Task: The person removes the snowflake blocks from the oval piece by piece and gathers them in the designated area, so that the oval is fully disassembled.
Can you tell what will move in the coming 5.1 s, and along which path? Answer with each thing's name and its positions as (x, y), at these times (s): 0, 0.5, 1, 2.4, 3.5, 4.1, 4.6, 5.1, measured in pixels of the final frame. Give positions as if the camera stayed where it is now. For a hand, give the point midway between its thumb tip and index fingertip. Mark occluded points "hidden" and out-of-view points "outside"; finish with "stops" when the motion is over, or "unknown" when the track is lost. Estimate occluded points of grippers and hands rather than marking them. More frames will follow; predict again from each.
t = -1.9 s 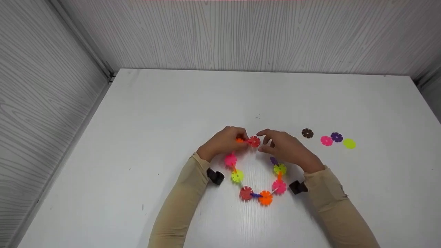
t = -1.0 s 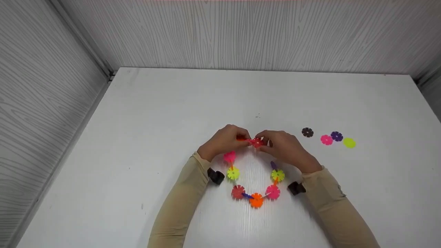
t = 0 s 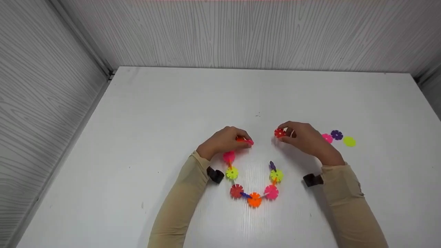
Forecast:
red snowflake block: (280, 133) (299, 127) (307, 127) (320, 127) stops
pink snowflake block: (249, 142) (249, 143) (248, 143) (250, 142) (251, 141) (252, 140) (255, 141) (260, 144)
orange snowflake block: (240, 139) (239, 143) (239, 142) (241, 142) (242, 142) (243, 141) (245, 141) (250, 142)
right hand: (276, 133) (295, 126) (302, 126) (315, 125) (304, 122) (277, 129) (264, 137) (258, 142)

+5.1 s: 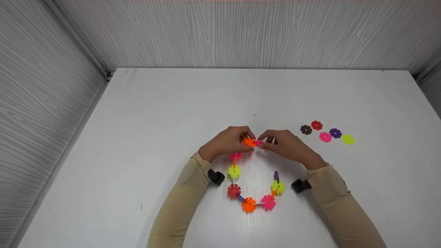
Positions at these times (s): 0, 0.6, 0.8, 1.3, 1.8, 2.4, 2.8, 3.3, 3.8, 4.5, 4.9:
multicolored snowflake block chain: (234, 191) (232, 190) (231, 190) (229, 191) (227, 190) (223, 187) stops
pink snowflake block: (258, 143) (259, 143) (260, 142) (260, 145) (261, 147) (263, 145) (270, 142) (281, 138) (304, 135) (315, 141) (315, 141)
right hand: (256, 141) (255, 144) (255, 144) (256, 146) (258, 147) (259, 142) (267, 138) (280, 134) (303, 130) (312, 136) (313, 136)

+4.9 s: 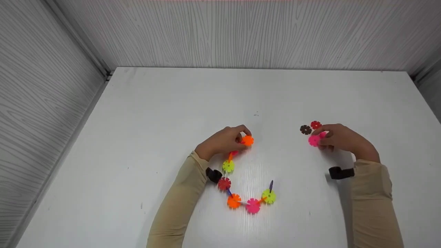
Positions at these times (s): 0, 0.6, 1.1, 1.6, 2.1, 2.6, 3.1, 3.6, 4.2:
orange snowflake block: (247, 141) (248, 143) (250, 142) (250, 142) (253, 144) (257, 146) (258, 146) (258, 148) (265, 143)
left hand: (246, 139) (247, 141) (246, 139) (246, 139) (248, 141) (251, 144) (251, 144) (249, 147) (248, 148)
right hand: (312, 136) (311, 130) (295, 127) (276, 137) (262, 142) (257, 145) (255, 144) (256, 146) (263, 141)

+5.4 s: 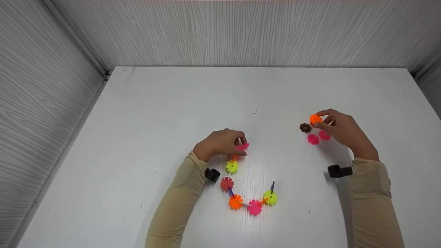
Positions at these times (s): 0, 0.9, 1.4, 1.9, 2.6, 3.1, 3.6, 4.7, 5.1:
multicolored snowflake block chain: (227, 184) (227, 184) (227, 185) (228, 182) (227, 171) (228, 168) (228, 166) (226, 166) (224, 168)
orange snowflake block: (316, 120) (335, 140) (338, 143) stops
pink snowflake block: (244, 147) (244, 146) (244, 147) (246, 144) (253, 141) (257, 139) (262, 142) (267, 146) (277, 141)
pink snowflake block: hidden (240, 149) (240, 150) (242, 147) (246, 143) (249, 141) (252, 142) stops
left hand: (242, 147) (241, 149) (237, 149) (240, 146) (247, 141) (249, 139) (252, 140) (253, 143) (250, 144)
right hand: (312, 117) (333, 136) (334, 140) (329, 132) (305, 128) (280, 133) (262, 145) (262, 146) (272, 139)

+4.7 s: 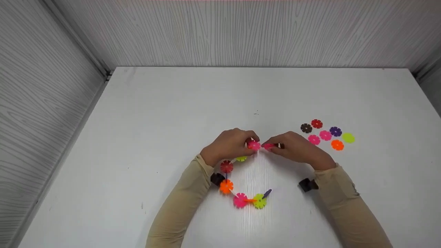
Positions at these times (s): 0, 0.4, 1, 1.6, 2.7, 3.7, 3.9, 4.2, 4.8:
pink snowflake block: (268, 146) (278, 141) (290, 140) (312, 138) (328, 147) stops
pink snowflake block: (254, 145) (251, 145) (249, 146) (246, 144) (243, 143) (248, 145) (251, 146) (253, 146) (258, 148)
left hand: (253, 143) (251, 144) (249, 145) (246, 141) (241, 143) (242, 148) (244, 149) (247, 148) (250, 152)
right hand: (263, 146) (272, 140) (288, 136) (309, 132) (326, 141) (323, 135) (319, 132) (302, 132) (267, 142)

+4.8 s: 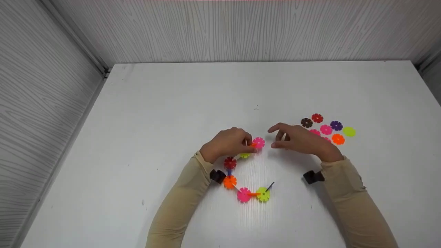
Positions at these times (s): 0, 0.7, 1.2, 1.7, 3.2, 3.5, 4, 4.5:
pink snowflake block: (258, 143) (261, 145) (262, 143) (262, 140) (265, 135) (264, 135) (263, 133) (281, 125)
left hand: (250, 147) (252, 149) (252, 145) (251, 146) (252, 137) (252, 139) (247, 139) (248, 135)
right hand: (267, 138) (257, 144) (257, 143) (257, 140) (260, 135) (259, 135) (257, 132) (276, 124)

